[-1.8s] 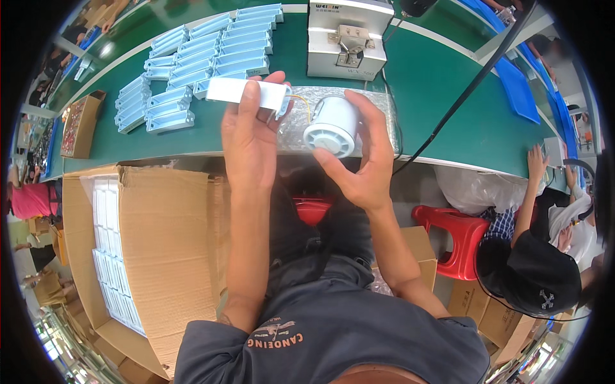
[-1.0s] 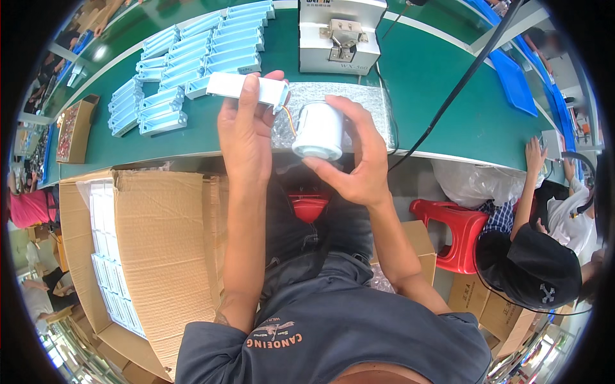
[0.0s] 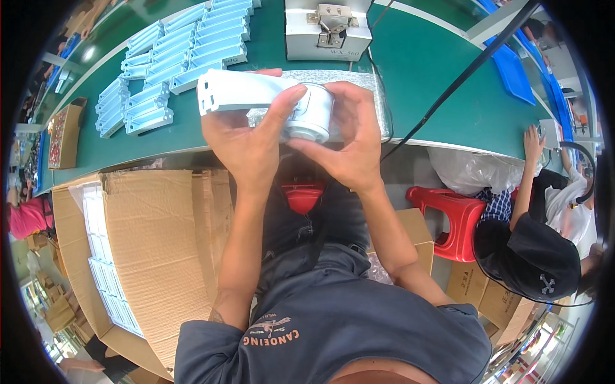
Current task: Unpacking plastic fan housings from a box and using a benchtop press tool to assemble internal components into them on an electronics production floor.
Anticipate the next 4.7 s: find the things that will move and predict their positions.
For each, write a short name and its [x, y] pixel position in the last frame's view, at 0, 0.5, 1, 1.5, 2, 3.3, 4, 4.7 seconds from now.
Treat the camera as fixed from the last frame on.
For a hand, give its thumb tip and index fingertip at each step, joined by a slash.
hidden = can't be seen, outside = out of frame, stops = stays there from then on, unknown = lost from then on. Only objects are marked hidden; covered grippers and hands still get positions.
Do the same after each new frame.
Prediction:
light blue rectangular fan handle: [247, 92] [252, 89] [273, 76] [316, 70] [318, 66] [304, 53] [305, 46] [315, 47]
light blue cylindrical fan motor housing: [309, 113] [309, 115] [316, 107] [308, 100] [310, 99] [304, 85] stops
black electric screwdriver: hidden hidden hidden hidden hidden outside [359, 3] outside
left hand: [298, 91]/[262, 74] [304, 91]/[264, 73] [315, 119]/[288, 74] [318, 113]/[301, 67] [321, 115]/[305, 70] [315, 96]/[297, 63] [317, 94]/[297, 61] [320, 94]/[301, 56]
right hand: [291, 146]/[328, 87] [292, 147]/[325, 89] [305, 137]/[328, 77] [311, 93]/[309, 51] [311, 81]/[309, 48] unknown

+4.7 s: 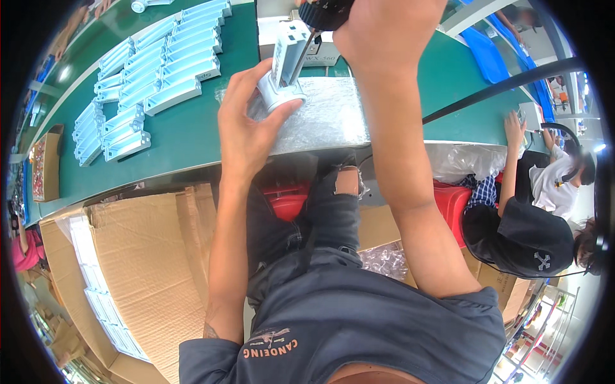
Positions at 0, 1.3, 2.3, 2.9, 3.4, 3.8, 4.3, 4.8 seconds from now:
black electric screwdriver: [327, 12] [321, 6] [304, 15] outside outside outside outside outside

